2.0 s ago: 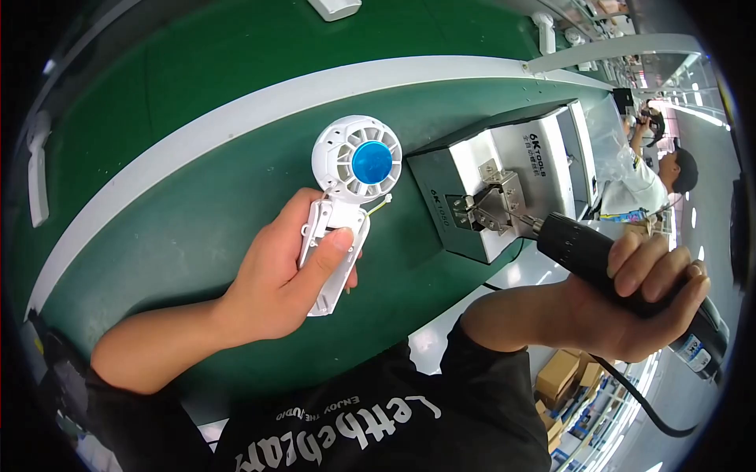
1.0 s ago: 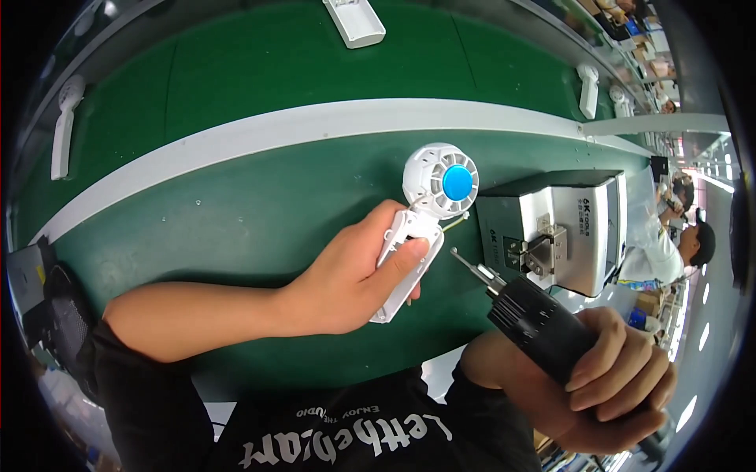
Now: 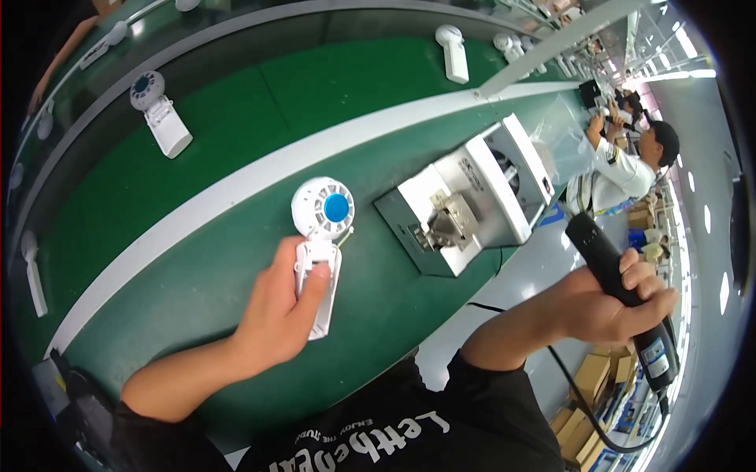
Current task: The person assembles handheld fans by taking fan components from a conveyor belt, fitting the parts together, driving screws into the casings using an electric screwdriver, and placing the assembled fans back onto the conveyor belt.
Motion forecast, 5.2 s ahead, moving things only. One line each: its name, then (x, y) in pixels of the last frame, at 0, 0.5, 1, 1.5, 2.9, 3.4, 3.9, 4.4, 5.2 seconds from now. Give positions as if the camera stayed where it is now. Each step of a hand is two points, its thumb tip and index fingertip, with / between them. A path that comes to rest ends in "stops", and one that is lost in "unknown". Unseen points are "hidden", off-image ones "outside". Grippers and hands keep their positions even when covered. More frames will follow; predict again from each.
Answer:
black electric screwdriver: (620, 295) (595, 242) (563, 201) (558, 186) (585, 163) (557, 145) (549, 203) (532, 197) (581, 166)
white handheld fan with blue cap: (319, 251) (404, 163) stops
white handheld fan with blue cap: (159, 114) (159, 114) (159, 114) (159, 114) (318, 124) (431, 142) (440, 169) stops
left hand: (328, 270)/(324, 253) (420, 229)/(407, 186) (474, 206)/(471, 209) (490, 188)/(480, 198) (313, 108)/(316, 123) (433, 161)/(425, 156) (451, 192)/(442, 189) (457, 199)/(438, 197) (456, 197)/(438, 187)
right hand: (674, 268)/(651, 267) (680, 244)/(671, 240) (641, 185)/(632, 175) (618, 166)/(609, 175) (628, 168)/(617, 135) (582, 128)/(576, 119) (625, 209)/(610, 190) (616, 205)/(596, 182) (616, 150)/(613, 149)

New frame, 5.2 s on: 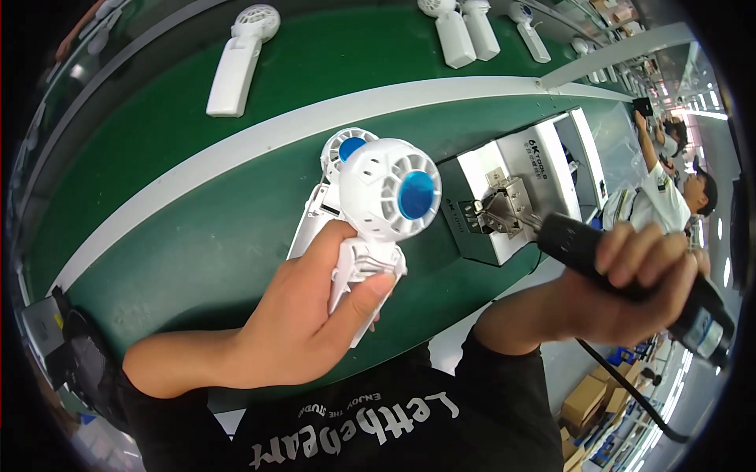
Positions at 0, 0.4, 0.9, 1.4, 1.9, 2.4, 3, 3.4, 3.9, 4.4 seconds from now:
black electric screwdriver: (626, 277) (588, 271) (537, 327) (493, 361) (551, 343) (592, 346) (593, 303) (585, 306) (619, 302) (616, 278)
white handheld fan with blue cap: (372, 242) (363, 239) (374, 238) (366, 237) (403, 219) (148, 44) (57, 222) stops
white handheld fan with blue cap: (450, 29) (450, 29) (450, 29) (450, 29) (450, 29) (450, 29) (228, 60) (188, 108) (149, 135) (310, 206)
left hand: (388, 286)/(373, 254) (372, 270)/(371, 241) (387, 270)/(383, 247) (369, 283)/(357, 253) (412, 273)/(392, 229) (179, 60)/(160, 71) (238, 57)/(245, 61) (193, 159)/(238, 93) (151, 118)/(198, 100) (310, 223)/(325, 205)
right hand: (693, 274)/(689, 270) (670, 256)/(665, 246) (644, 383)/(645, 344) (587, 434)/(596, 389) (634, 421)/(656, 376) (645, 413)/(657, 396) (659, 349)/(659, 331) (666, 348)/(656, 339) (680, 338)/(677, 324) (677, 261)/(666, 244)

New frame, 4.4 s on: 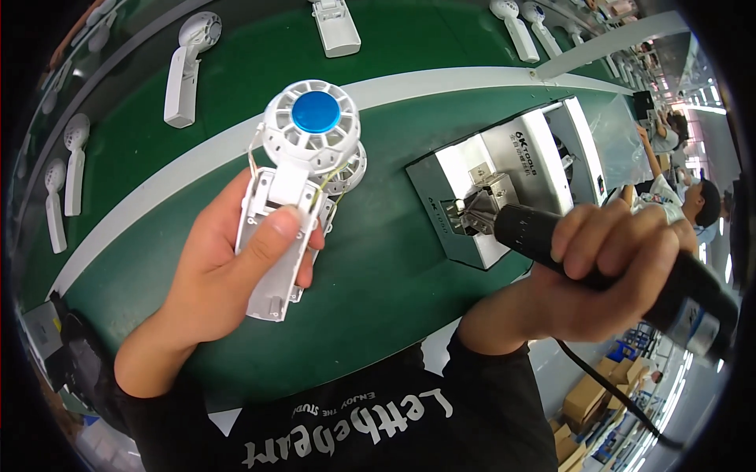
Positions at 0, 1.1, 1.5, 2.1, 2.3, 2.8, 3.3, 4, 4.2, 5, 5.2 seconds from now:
black electric screwdriver: (608, 265) (529, 300) (504, 302) (601, 220) (564, 259) (550, 279) (489, 291) (536, 306) (572, 294) (593, 230) (580, 238)
white handheld fan with blue cap: (292, 195) (380, 202) (399, 192) (313, 157) (320, 171) (377, 186) (396, 181) (172, 74) (175, 90) stops
white handheld fan with blue cap: (335, 26) (335, 26) (335, 26) (335, 26) (335, 26) (335, 26) (335, 26) (335, 26) (74, 120) (294, 193) (334, 211)
left hand: (290, 209)/(308, 194) (380, 244)/(364, 222) (389, 245)/(381, 205) (326, 185)/(321, 166) (325, 194)/(323, 177) (383, 220)/(379, 204) (384, 235)/(372, 197) (184, 87)/(157, 94) (144, 74)/(116, 94) (301, 186)/(312, 187) (320, 218)/(327, 195)
right hand: (675, 247)/(663, 228) (642, 367)/(597, 352) (609, 383)/(591, 352) (653, 185)/(639, 195) (655, 237)/(642, 253) (638, 319)/(623, 319) (581, 361)/(562, 347) (635, 380)/(627, 367) (656, 356)/(647, 345) (651, 198)/(638, 204) (664, 207)/(658, 217)

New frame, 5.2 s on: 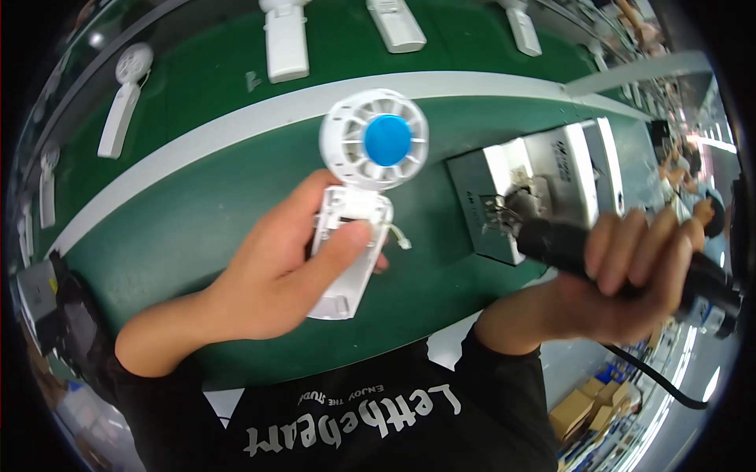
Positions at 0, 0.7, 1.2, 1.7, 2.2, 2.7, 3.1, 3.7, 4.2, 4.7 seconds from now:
black electric screwdriver: (614, 265) (631, 285) (650, 340) (623, 239) (561, 335) (536, 345) (562, 388) (600, 291) (632, 313) (632, 324)
white handheld fan with blue cap: (359, 203) (372, 224) (370, 216) (380, 211) (395, 222) (408, 223) (385, 210) (366, 192) (373, 209) (366, 219)
left hand: (360, 212)/(364, 187) (380, 259)/(382, 231) (371, 249)/(371, 225) (384, 241)/(382, 224) (392, 260)/(390, 242) (396, 271)/(382, 245) (370, 248)/(363, 211) (371, 215)/(367, 192) (379, 228)/(381, 210) (373, 240)/(371, 216)
right hand: (690, 248)/(684, 256) (701, 303)/(679, 317) unknown

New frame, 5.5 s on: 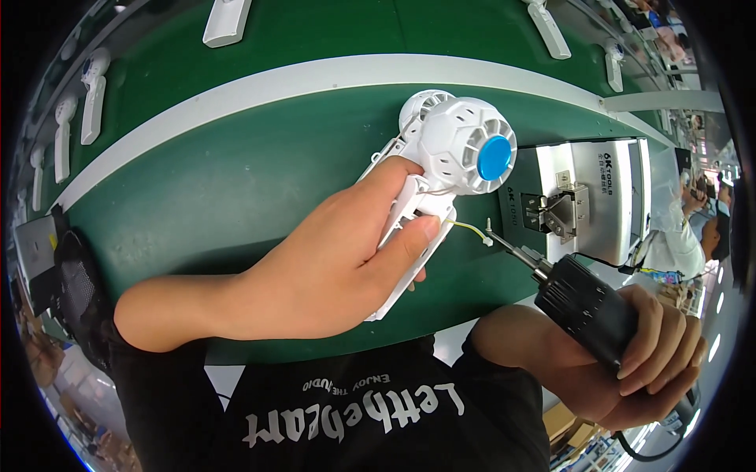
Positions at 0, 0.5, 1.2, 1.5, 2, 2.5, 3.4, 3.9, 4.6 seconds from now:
black electric screwdriver: (608, 333) (675, 305) (654, 297) (636, 268) (590, 338) (579, 326) (645, 325) (660, 324) (599, 352)
white handheld fan with blue cap: (431, 201) (452, 222) (451, 217) (438, 204) (435, 208) (442, 195) (123, 51) stops
white handheld fan with grey cap: (93, 94) (93, 94) (93, 94) (93, 94) (93, 94) (93, 94) (80, 93) (320, 75) (418, 202)
left hand: (438, 228)/(432, 207) (416, 250)/(418, 216) (410, 238)/(413, 211) (411, 229)/(408, 199) (433, 237)/(429, 213) (440, 246)/(425, 223) (94, 87)/(78, 107) (214, 52)/(271, 58) (426, 227)/(412, 211)
right hand: (684, 377)/(669, 375) (710, 323)/(695, 323) (709, 284)/(704, 278) (710, 248)/(707, 250) (666, 408)/(656, 394) (654, 382)/(633, 374) (682, 379)/(668, 375) (716, 341)/(704, 341) (670, 417)/(655, 409)

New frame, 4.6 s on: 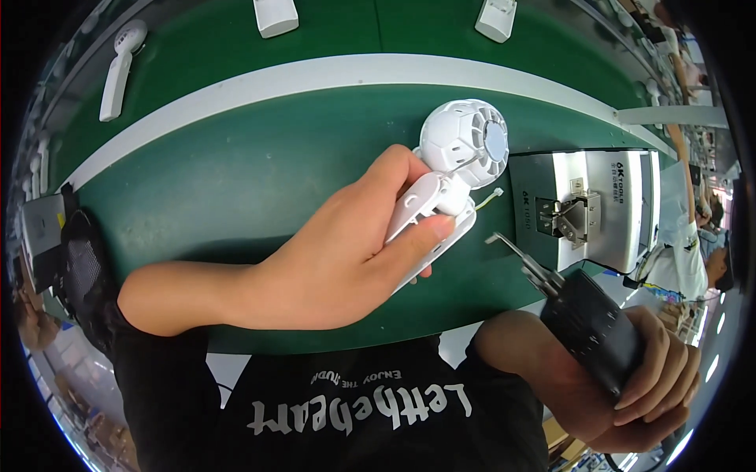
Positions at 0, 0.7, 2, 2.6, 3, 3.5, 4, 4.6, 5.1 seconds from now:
black electric screwdriver: (608, 352) (544, 373) (672, 308) (641, 298) (594, 364) (530, 384) (668, 324) (617, 342) (593, 339)
white handheld fan with grey cap: (443, 195) (387, 223) (466, 213) (432, 189) (413, 202) (435, 224) (434, 164) (430, 198) (433, 198)
left hand: (447, 222)/(432, 207) (460, 240)/(442, 225) (429, 214)/(418, 212) (424, 211)/(415, 201) (439, 242)/(423, 216) (419, 261)/(411, 228) (415, 188)/(403, 165) (426, 211)/(416, 195) (439, 235)/(429, 212)
right hand: (675, 415)/(661, 408) outside unknown

